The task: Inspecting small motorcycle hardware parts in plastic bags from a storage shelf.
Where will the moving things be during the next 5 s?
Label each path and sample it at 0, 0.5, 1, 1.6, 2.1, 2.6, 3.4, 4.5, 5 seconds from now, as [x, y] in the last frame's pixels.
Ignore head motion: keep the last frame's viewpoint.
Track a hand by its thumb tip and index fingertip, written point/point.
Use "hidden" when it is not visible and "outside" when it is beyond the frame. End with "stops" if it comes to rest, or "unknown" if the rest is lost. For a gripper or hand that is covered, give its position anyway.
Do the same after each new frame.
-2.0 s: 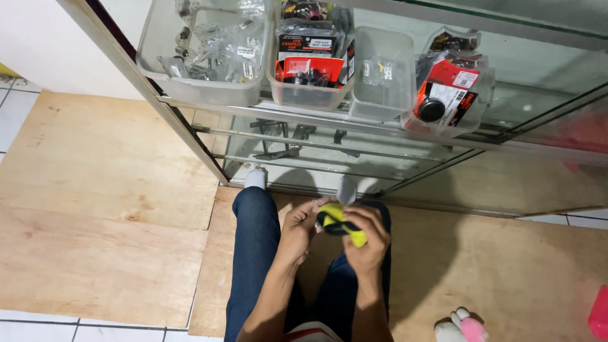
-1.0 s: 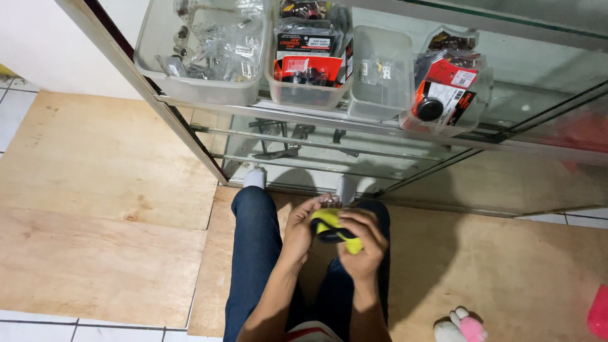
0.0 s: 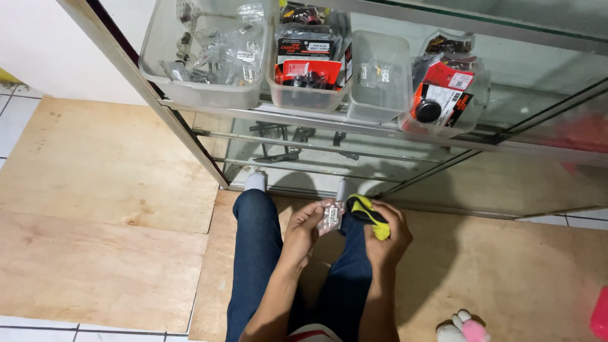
yellow and black cloth: [367, 215] [356, 213] [344, 221] [327, 223] [345, 218] [356, 221] [346, 218] [358, 220] [333, 235]
small clear bag of metal parts: [330, 216] [326, 213] [323, 218] [320, 200] [324, 214] [325, 210] [324, 216] [327, 212] [326, 205]
left hand: [320, 208]/[333, 202] [316, 206]/[329, 199] [324, 211]/[336, 203] [310, 201]/[321, 194] [321, 205]/[333, 199] [314, 202]/[328, 196] [320, 207]/[332, 200] [319, 204]/[334, 201] [314, 202]/[329, 199]
right hand: [373, 220]/[377, 206] [365, 218]/[367, 204] [349, 224]/[352, 210] [335, 232]/[332, 214] [346, 229]/[351, 208] [353, 230]/[363, 210] [346, 229]/[352, 209] [355, 230]/[366, 208] [336, 245]/[335, 222]

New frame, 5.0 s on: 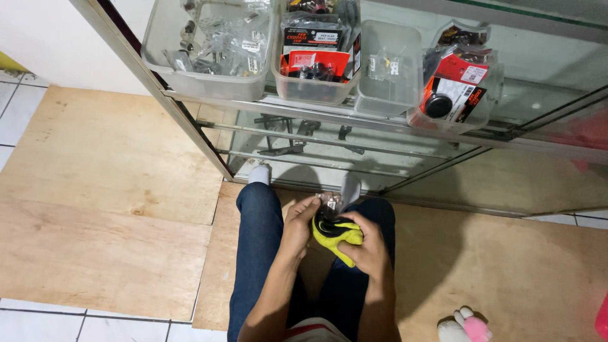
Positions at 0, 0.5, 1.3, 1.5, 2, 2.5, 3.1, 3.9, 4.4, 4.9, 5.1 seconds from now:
yellow and black cloth: [335, 233] [343, 220] [334, 230] [347, 220] [334, 232] [356, 215] [349, 217] [358, 216] [341, 224] [344, 218] [333, 229]
right hand: [339, 244]/[338, 220] [344, 231]/[349, 209] [337, 239]/[335, 215] [347, 227]/[356, 205] [332, 240]/[335, 218] [353, 219]/[362, 204] [348, 219]/[356, 204] [355, 220]/[366, 205] [340, 229]/[349, 210] [343, 223]/[355, 205] [332, 233]/[338, 213]

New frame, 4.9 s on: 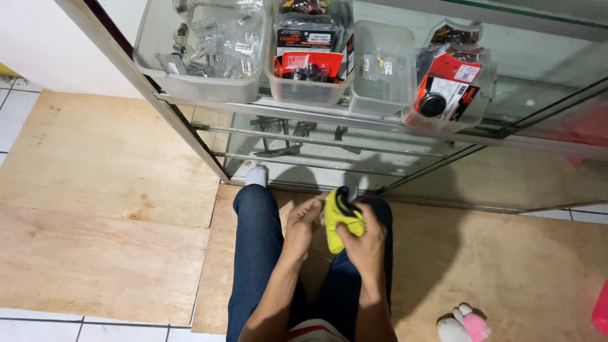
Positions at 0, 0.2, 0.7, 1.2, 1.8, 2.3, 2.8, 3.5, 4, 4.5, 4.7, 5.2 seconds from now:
yellow and black cloth: [341, 218] [331, 228] [356, 214] [363, 214] [363, 217] [367, 215] [350, 227] [353, 225] [344, 228] [354, 219] [348, 224] [349, 222]
small clear bag of metal parts: [322, 211] [323, 198] [329, 212] [334, 214] [337, 215] [339, 218] [332, 200] [332, 199] [338, 199] hidden hidden hidden
left hand: [319, 203]/[331, 196] [314, 201]/[328, 193] [322, 205]/[331, 209] [327, 205]/[339, 205] [334, 205]/[348, 205] [337, 210]/[348, 213] [329, 204]/[341, 198] [329, 203]/[341, 195] [326, 202]/[339, 198] [332, 206]/[345, 203] [327, 203]/[339, 197] [329, 202]/[342, 196]
right hand: [340, 222]/[352, 204] [330, 232]/[335, 212] [352, 218]/[364, 202] [359, 218]/[370, 201] [361, 221]/[372, 204] [363, 219]/[374, 203] [350, 232]/[355, 213] [354, 230]/[360, 210] [342, 234]/[349, 214] [354, 223]/[362, 205] [348, 229]/[355, 210] [347, 229]/[354, 210]

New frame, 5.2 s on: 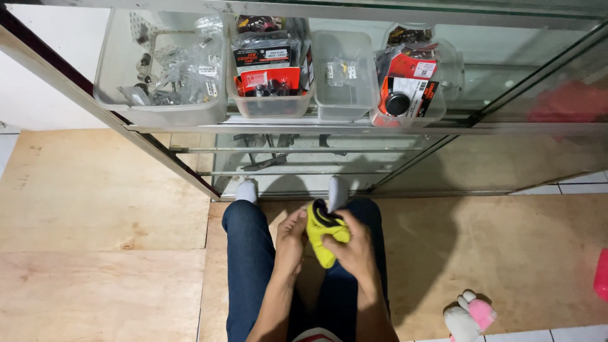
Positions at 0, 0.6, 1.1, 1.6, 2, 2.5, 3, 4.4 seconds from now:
yellow and black cloth: [326, 229] [344, 217] [335, 224] [322, 238] [339, 222] [345, 217] [341, 219] [324, 232]
small clear bag of metal parts: hidden [318, 224] [311, 223] [315, 207] [313, 223] [319, 223] [318, 225] hidden
left hand: [304, 212]/[316, 204] [312, 216]/[326, 213] [308, 215]/[321, 212] [301, 212]/[314, 204] [309, 215]/[321, 209] [310, 215]/[323, 206] [312, 220]/[323, 219] [301, 214]/[313, 204]
right hand: [324, 236]/[330, 216] [342, 221]/[350, 206] [335, 227]/[341, 209] [320, 242]/[322, 223] [337, 226]/[343, 209] [342, 221]/[351, 206] [339, 223]/[347, 207] [320, 236]/[324, 219]

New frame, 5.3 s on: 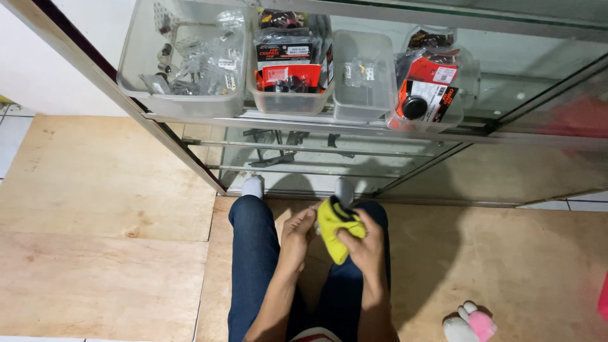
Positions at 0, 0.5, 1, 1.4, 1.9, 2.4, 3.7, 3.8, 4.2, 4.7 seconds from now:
yellow and black cloth: [338, 226] [332, 231] [334, 225] [349, 217] [330, 232] [331, 229] [341, 242] [342, 240] [339, 245] [339, 246]
small clear bag of metal parts: [315, 217] [318, 219] [321, 221] [324, 223] [320, 204] hidden hidden hidden [321, 223] [315, 213]
left hand: [312, 214]/[324, 213] [311, 212]/[323, 206] [315, 214]/[326, 210] [317, 215]/[331, 212] [307, 211]/[320, 203] [312, 211]/[328, 213] [321, 217]/[330, 209] [324, 220]/[331, 211] [305, 217]/[324, 222] [312, 213]/[318, 202]
right hand: [338, 230]/[341, 213] [330, 233]/[335, 217] [331, 229]/[341, 213] [347, 221]/[356, 206] [329, 234]/[333, 218] [327, 232]/[334, 214] [349, 248]/[334, 211] [349, 244]/[339, 214] [347, 253]/[338, 223] [347, 254]/[337, 219]

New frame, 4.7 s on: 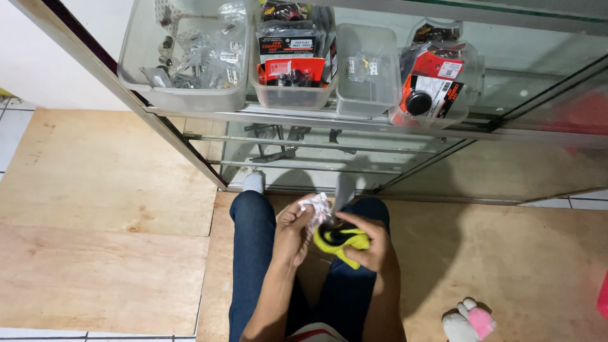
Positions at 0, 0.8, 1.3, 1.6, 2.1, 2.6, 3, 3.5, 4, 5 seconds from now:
yellow and black cloth: [340, 242] [335, 228] [347, 220] [338, 223] [329, 230] [314, 240] [346, 224] [351, 213] [352, 212] [333, 217]
small clear bag of metal parts: [316, 209] [325, 205] [326, 219] [321, 221] [324, 207] [321, 207] [323, 215] [324, 214] [321, 214] [315, 217]
left hand: [313, 210]/[319, 198] [320, 212]/[327, 200] [320, 212]/[329, 206] [321, 214]/[328, 202] [317, 213]/[325, 200] stops
right hand: [349, 250]/[338, 216] [333, 227]/[339, 216] [348, 217]/[351, 212] [344, 218]/[343, 214] [332, 227]/[333, 221] [325, 239]/[319, 232] [348, 221]/[350, 214] [351, 210]/[356, 202] [353, 211]/[358, 202] [339, 217]/[340, 207]

